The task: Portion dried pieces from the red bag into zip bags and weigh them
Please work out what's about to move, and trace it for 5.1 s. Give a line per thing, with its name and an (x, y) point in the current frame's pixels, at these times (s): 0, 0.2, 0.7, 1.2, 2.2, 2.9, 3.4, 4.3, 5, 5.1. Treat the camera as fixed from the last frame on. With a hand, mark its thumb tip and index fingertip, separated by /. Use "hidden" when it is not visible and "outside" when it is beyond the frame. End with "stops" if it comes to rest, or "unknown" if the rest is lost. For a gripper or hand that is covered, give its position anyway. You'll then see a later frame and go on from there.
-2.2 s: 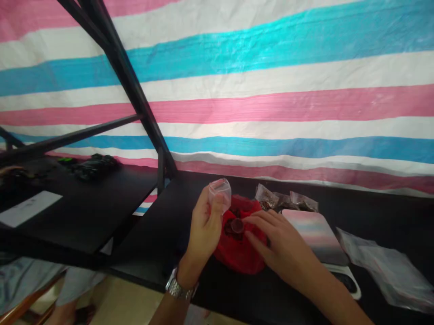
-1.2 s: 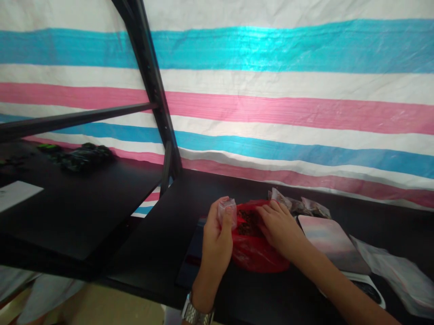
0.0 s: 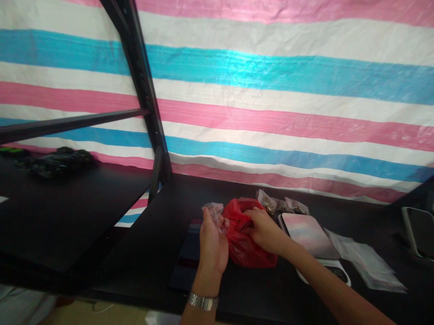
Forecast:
small clear zip bag: (214, 216) (207, 216) (220, 215) (212, 214) (253, 224) (256, 222) (230, 211) (219, 216) (228, 211) (239, 217)
small clear measuring cup: (244, 225) (243, 226) (244, 226) (245, 225) (272, 213) (270, 211) (257, 210) (239, 232) (248, 219) (257, 211)
red plastic bag: (248, 235) (245, 235) (247, 237) (245, 238) (253, 240) (253, 240) (253, 240) (248, 244) (259, 245) (259, 245)
left hand: (206, 200)/(220, 207) (197, 200)/(214, 207) (221, 203)/(225, 212) (209, 199)/(221, 207) (251, 228)/(247, 204) (262, 224)/(254, 203) (241, 211)/(228, 199) (221, 204)/(218, 207) (236, 210)/(222, 199) (245, 220)/(235, 202)
right hand: (245, 228)/(238, 227) (242, 232)/(233, 225) (249, 221)/(239, 214) (244, 225)/(235, 217) (274, 216)/(268, 203) (273, 215)/(257, 207) (258, 212)/(248, 204) (242, 234)/(236, 234) (253, 222)/(244, 213) (261, 214)/(254, 204)

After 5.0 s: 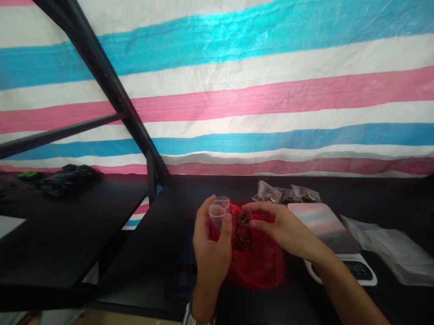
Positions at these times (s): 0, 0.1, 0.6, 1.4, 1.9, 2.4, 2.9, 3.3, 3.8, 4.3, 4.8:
small clear zip bag: (219, 212) (233, 216) (245, 218) (228, 215) (219, 214) (217, 214) (207, 212) (205, 211) (205, 213) (201, 209) (209, 208)
small clear measuring cup: (245, 218) (254, 207) (257, 207) hidden hidden hidden hidden hidden hidden hidden hidden
red plastic bag: (254, 248) (254, 248) (254, 248) (254, 248) (254, 248) (254, 248) (246, 244) (250, 245) (247, 238) (245, 239) (253, 231)
left hand: (227, 211)/(213, 198) (240, 219)/(229, 200) (250, 224)/(241, 200) (235, 214)/(224, 200) (229, 211)/(218, 199) (228, 211)/(216, 199) (216, 202)/(205, 195) (214, 204)/(202, 195) (208, 204)/(201, 193) (202, 202)/(198, 190) (210, 200)/(207, 189)
right hand: (251, 220)/(239, 210) (259, 210)/(249, 200) (263, 211)/(243, 201) (250, 223)/(240, 217) (234, 223)/(224, 216) (245, 223)/(232, 218) (239, 234)/(228, 232) (235, 239)/(226, 236) (250, 235)/(239, 230) (239, 244)/(229, 240) (256, 240)/(245, 232)

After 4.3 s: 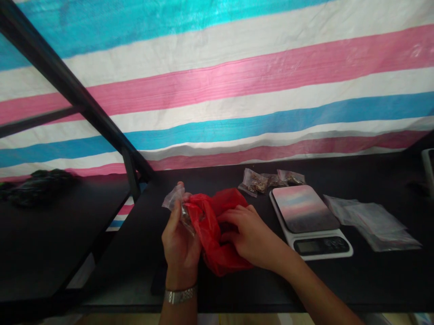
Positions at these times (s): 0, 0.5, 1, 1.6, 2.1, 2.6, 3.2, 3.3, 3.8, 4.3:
small clear zip bag: (178, 204) (186, 202) (190, 203) (190, 204) (183, 203) (186, 204) (242, 207) (243, 208) (246, 210) (211, 210)
small clear measuring cup: hidden hidden hidden hidden (227, 231) (250, 218) (261, 193) (259, 194) (252, 200) (258, 203)
red plastic bag: (220, 231) (230, 222) (229, 224) (227, 228) (224, 235) (253, 228) stops
left hand: (177, 197)/(174, 185) (187, 195)/(184, 183) (191, 195)/(187, 183) (193, 197)/(188, 187) (188, 199)/(180, 187) (198, 198)/(182, 186) (245, 213)/(239, 190) (249, 213)/(241, 191) (256, 217)/(244, 192) (215, 218)/(211, 189)
right hand: (223, 234)/(213, 231) (241, 228)/(231, 221) (234, 227)/(223, 222) (232, 231)/(222, 228) (233, 232)/(220, 226) (257, 216)/(245, 211) (266, 194)/(257, 184) (264, 196)/(251, 187) (266, 205)/(240, 197) (257, 203)/(244, 195)

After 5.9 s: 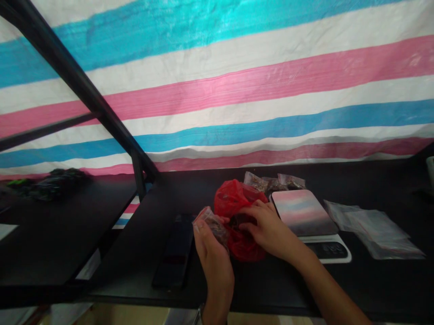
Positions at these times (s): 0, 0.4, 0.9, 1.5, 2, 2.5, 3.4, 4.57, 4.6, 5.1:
small clear zip bag: (212, 226) (212, 228) (211, 221) (247, 216) (239, 212) (221, 212) (244, 211) (233, 210) (236, 214) (270, 206)
small clear measuring cup: (235, 221) (238, 226) (242, 217) (256, 204) (257, 198) (248, 216) (255, 200) (249, 207) (251, 210) hidden
left hand: (197, 219)/(214, 218) (195, 218)/(210, 215) (210, 216)/(205, 207) (256, 211)/(242, 195) (247, 208)/(236, 193) (213, 205)/(215, 189) (248, 212)/(235, 190) (229, 209)/(228, 187) (232, 211)/(233, 188) (259, 198)/(268, 197)
right hand: (244, 223)/(232, 217) (243, 229)/(230, 225) (245, 219)/(233, 210) (266, 204)/(248, 195) (259, 202)/(250, 189) (246, 219)/(238, 208) (262, 201)/(250, 195) (253, 204)/(243, 195) (254, 204)/(244, 195) (278, 196)/(271, 198)

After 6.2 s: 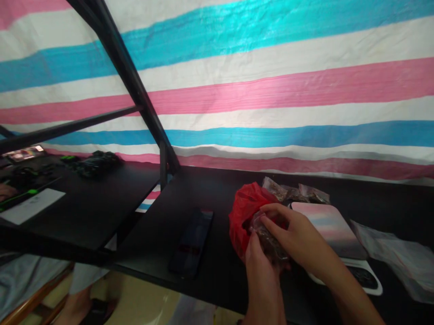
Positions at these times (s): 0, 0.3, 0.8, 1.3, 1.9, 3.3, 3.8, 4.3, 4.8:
small clear zip bag: (269, 240) (271, 237) (271, 239) (274, 227) (285, 217) (305, 227) (310, 225) (324, 223) (324, 223)
left hand: (255, 227)/(261, 224) (255, 229)/(263, 225) (258, 231)/(264, 228) (263, 224)/(258, 217) (281, 213)/(289, 204) (308, 212)/(310, 217) (308, 213)/(304, 208) (285, 222)/(294, 220) (276, 237)/(294, 244)
right hand: (263, 214)/(257, 212) (266, 215)/(259, 209) (268, 216)/(260, 216) (278, 210)/(272, 206) (303, 209)/(296, 209) (315, 212)/(311, 205) (327, 209)/(326, 201) (374, 199)/(367, 193) (387, 203)/(380, 200)

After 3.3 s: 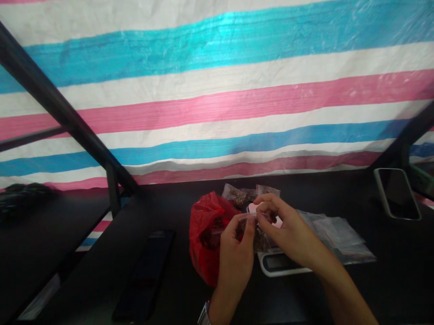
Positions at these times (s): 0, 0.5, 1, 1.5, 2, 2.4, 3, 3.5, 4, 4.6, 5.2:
small clear zip bag: (256, 227) (262, 224) (274, 219) (274, 219) (274, 219) (274, 219) (274, 219) (264, 220) (238, 235) (232, 248) (226, 254)
left hand: (252, 215)/(257, 218) (252, 216)/(253, 210) (233, 229)/(242, 225) (225, 247)/(239, 249) (232, 248)/(247, 254) (238, 252)/(255, 259) (249, 249)/(267, 257) (251, 233)/(245, 214) (239, 225)/(236, 232) (226, 232)/(233, 229) (220, 243)/(226, 238)
right hand: (256, 214)/(253, 208) (266, 209)/(266, 201) (304, 191)/(301, 187) (313, 193)/(309, 190) (298, 198)/(292, 196) (288, 200)/(282, 196) (283, 201)/(278, 197) (270, 204)/(266, 205) (241, 215)/(232, 214) (230, 220)/(222, 225) (221, 235)/(215, 238)

